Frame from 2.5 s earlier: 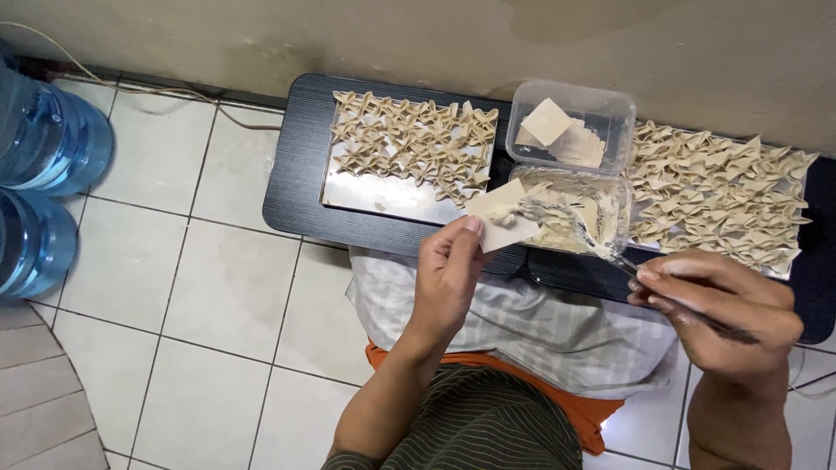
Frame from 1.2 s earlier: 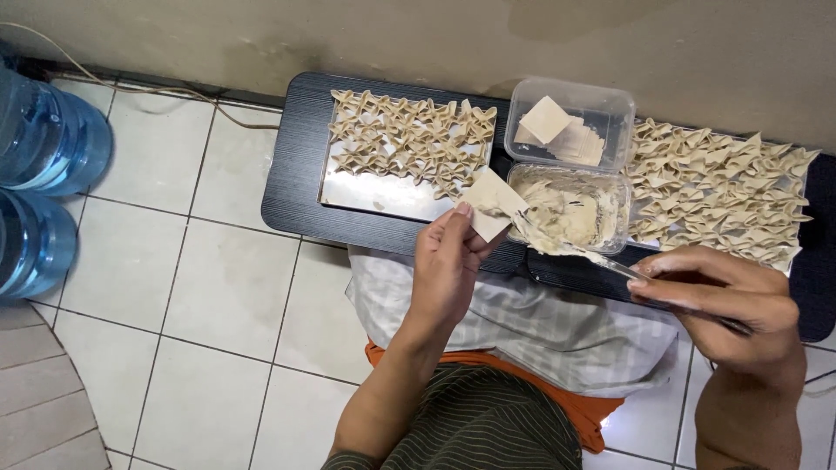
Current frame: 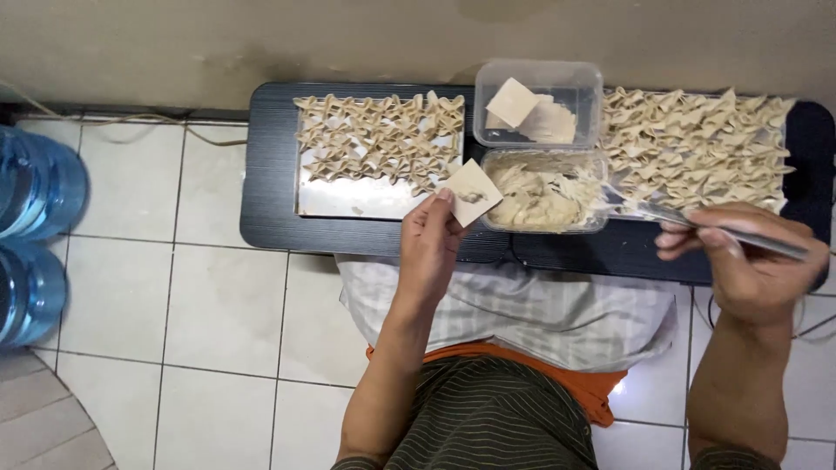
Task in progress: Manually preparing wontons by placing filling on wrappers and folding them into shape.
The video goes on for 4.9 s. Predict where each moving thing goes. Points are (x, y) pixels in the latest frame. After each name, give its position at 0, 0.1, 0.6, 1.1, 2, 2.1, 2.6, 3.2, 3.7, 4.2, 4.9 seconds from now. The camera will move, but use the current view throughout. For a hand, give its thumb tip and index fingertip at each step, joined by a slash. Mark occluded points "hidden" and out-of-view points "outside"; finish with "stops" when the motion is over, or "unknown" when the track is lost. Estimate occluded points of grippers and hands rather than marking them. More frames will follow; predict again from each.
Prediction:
metal fork: (692, 223) (675, 215) (602, 189) (605, 182) (603, 173) stops
square wonton wrapper: (470, 193) (475, 194) (495, 200) (495, 202) (500, 215) (500, 217) (500, 219) (506, 231) stops
left hand: (444, 195)/(467, 203) (453, 193)/(469, 218) (474, 199)/(492, 216) (474, 200)/(493, 213) (475, 217)/(495, 208) (478, 214)/(499, 210) (482, 231)/(502, 234) (483, 254)/(481, 211) (477, 246)/(477, 213) (491, 252)/(480, 219) (493, 242)/(479, 225)
right hand: (698, 228)/(694, 211) (676, 222)/(677, 207) (607, 185)/(595, 188) (629, 171)/(606, 177) (558, 223)/(574, 196) (523, 249)/(530, 214) (518, 233)/(526, 212) (530, 238)/(536, 220) (524, 237)/(529, 223) (521, 235)/(527, 218) (518, 234)/(520, 217)

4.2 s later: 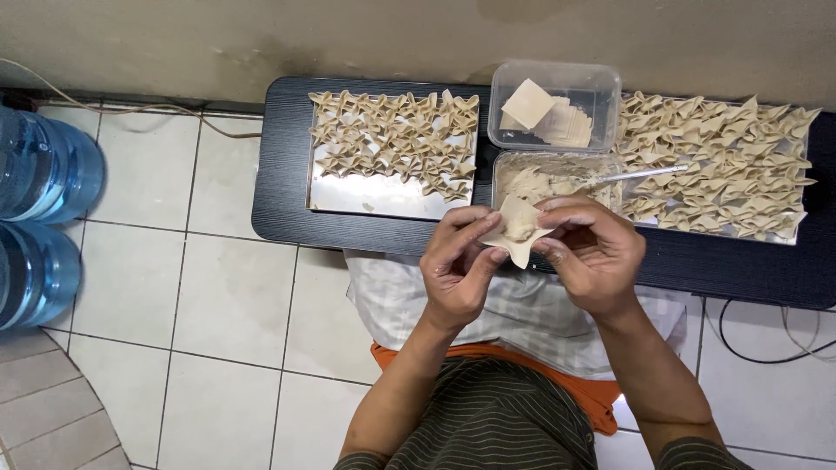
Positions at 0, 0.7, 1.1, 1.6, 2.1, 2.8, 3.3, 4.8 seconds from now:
square wonton wrapper: (517, 231) (519, 232) (519, 241) (521, 247) (520, 250) (508, 255) (491, 243) (408, 197)
left hand: (505, 251)/(496, 217) (508, 242)/(495, 223) (511, 249)/(485, 215) (515, 253)/(486, 217) (510, 256)/(485, 222) (504, 254)/(487, 228) (489, 247)/(473, 215) (415, 248)/(419, 239)
right hand: (536, 236)/(543, 218) (534, 234)/(537, 217) (539, 244)/(546, 226) (536, 251)/(552, 237) (532, 257)/(554, 240) (519, 257)/(532, 251) (510, 240)/(521, 232) (421, 195)/(420, 189)

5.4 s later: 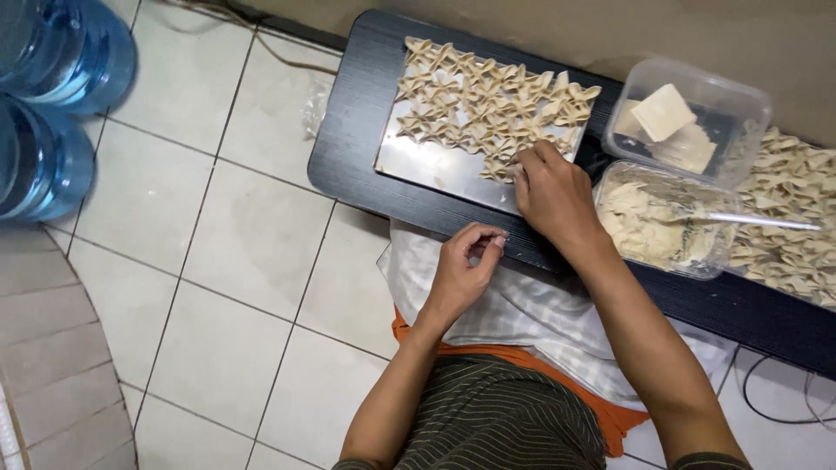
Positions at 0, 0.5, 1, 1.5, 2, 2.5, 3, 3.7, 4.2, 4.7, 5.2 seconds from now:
square wonton wrapper: hidden hidden (619, 94) (642, 100) (645, 102) (643, 103) (639, 104) (645, 102) (682, 83) (712, 109) (634, 163)
small stack of wonton wrappers: (662, 114) (662, 114) (625, 104) (651, 107) (652, 109) (644, 110) (635, 109) (633, 109) (636, 109) (647, 114) (642, 104)
left hand: (500, 239)/(506, 236) (522, 249)/(529, 246) (531, 248)/(538, 245) (618, 125)/(630, 95) (629, 119)/(637, 93) (639, 118)/(648, 88) (639, 127)/(654, 89) (633, 131)/(651, 81) (627, 127)/(640, 98) (650, 119)/(660, 100) (637, 167)/(625, 195)
right hand: (518, 175)/(520, 165) (630, 138)/(632, 106) (639, 121)/(640, 99) (644, 133)/(651, 112) (643, 141)/(655, 120) (644, 137)/(653, 121) (648, 130)/(651, 120) (651, 131)/(657, 127) (707, 103)/(712, 91) (750, 114)/(750, 111) (732, 194)/(759, 174)

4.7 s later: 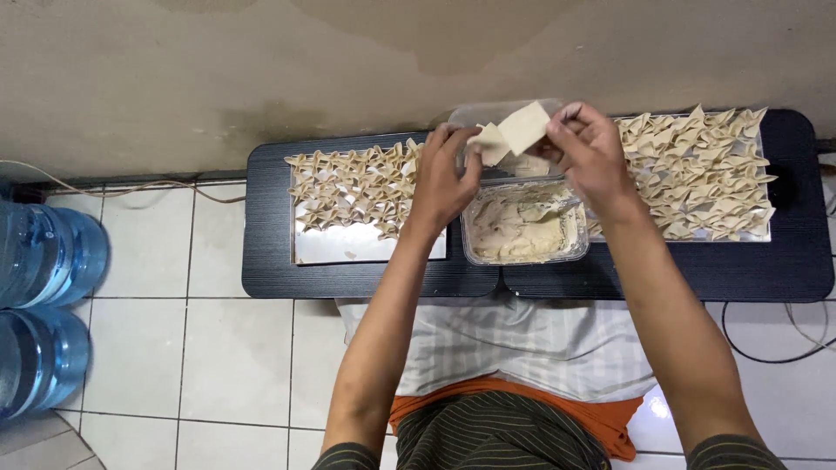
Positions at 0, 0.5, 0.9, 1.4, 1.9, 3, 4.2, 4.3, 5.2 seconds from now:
metal fork: (575, 200) (575, 200) (566, 189) (575, 190) (582, 188) (613, 190) (545, 222) (536, 231) (515, 260)
square wonton wrapper: (525, 127) (476, 186) (471, 203) (475, 207) (474, 205) (470, 205) (479, 224) (476, 223) (460, 218)
left hand: (479, 150)/(483, 133) (477, 189)/(483, 212) (470, 204)/(478, 223) (474, 208)/(482, 223) (473, 207)/(481, 226) (471, 211)/(478, 220) (457, 216)/(476, 230) (451, 217)/(472, 227) (436, 225)/(461, 241)
right hand: (550, 122)/(553, 119) (580, 182)/(590, 160) (595, 179)/(595, 164) (608, 175)/(588, 181) (616, 173)/(593, 181) (673, 170)/(644, 175) (623, 201)/(599, 200) (620, 214)/(599, 207) (602, 259)/(592, 243)

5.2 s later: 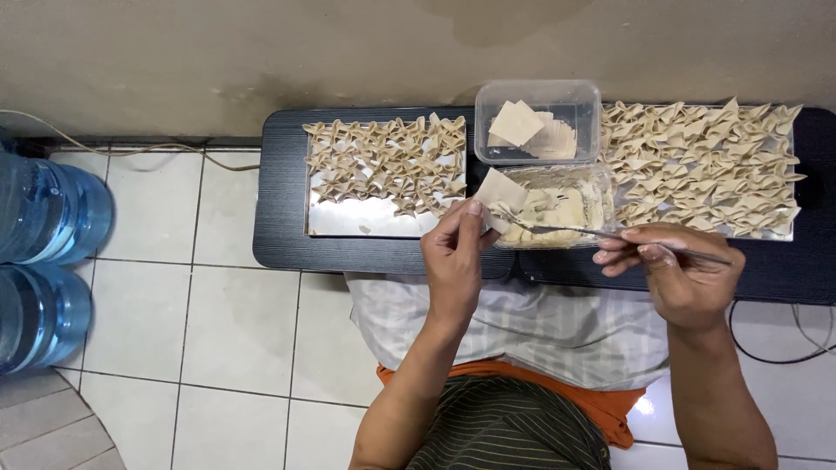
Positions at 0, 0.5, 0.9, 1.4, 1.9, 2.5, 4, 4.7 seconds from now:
metal fork: (609, 235) (615, 235) (620, 227) (632, 223) (613, 231) (617, 220) (621, 231) (621, 237)
left hand: (474, 206)/(496, 224) (476, 209)/(498, 226) (484, 216)/(505, 216) (474, 214)/(492, 234) (475, 208)/(486, 214) (487, 213)/(510, 219) (483, 216)/(492, 249) (480, 212)/(489, 231)
right hand: (642, 250)/(632, 233) (653, 245)/(639, 238) (657, 239)/(641, 228) (662, 233)/(647, 214) (646, 247)/(635, 234) (666, 231)/(644, 224) (663, 243)/(651, 231) (651, 260)/(643, 240)

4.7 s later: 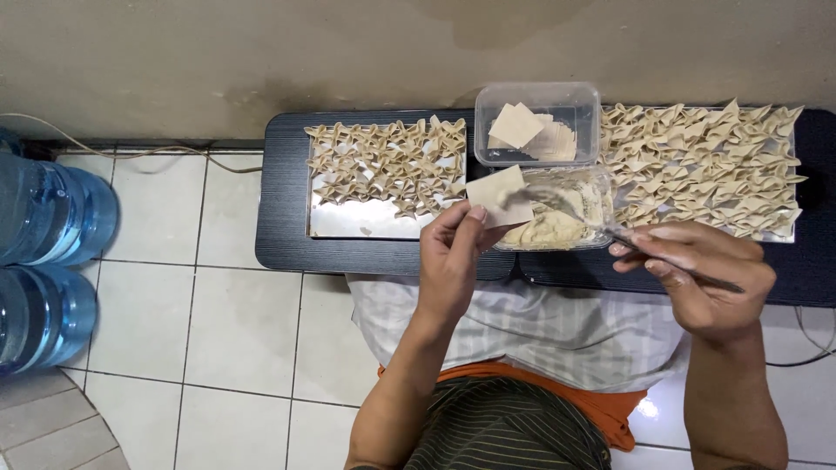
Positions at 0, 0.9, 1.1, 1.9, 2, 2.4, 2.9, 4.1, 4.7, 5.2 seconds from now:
metal fork: (622, 238) (619, 243) (620, 242) (614, 246) (617, 247) (623, 247) (626, 243) (628, 258) stops
square wonton wrapper: (500, 197) (497, 199) (502, 204) (499, 206) (503, 209) (496, 206) (503, 208) (508, 215) stops
left hand: (480, 213)/(488, 232) (484, 216)/(509, 212) (493, 222)/(514, 233) (490, 222)/(504, 218) (491, 221)/(505, 240) (478, 217)/(496, 241) (491, 225)/(512, 233) (493, 228)/(517, 225) (499, 226)/(522, 219) (491, 220)/(510, 244)
right hand: (652, 261)/(643, 240) (649, 259)/(641, 238) (653, 254)/(641, 242) (646, 269)/(637, 254) (643, 264)/(635, 254) (650, 266)/(642, 256) (649, 258)/(643, 246) (654, 269)/(644, 259) (644, 282)/(638, 262) (643, 281)/(636, 270)

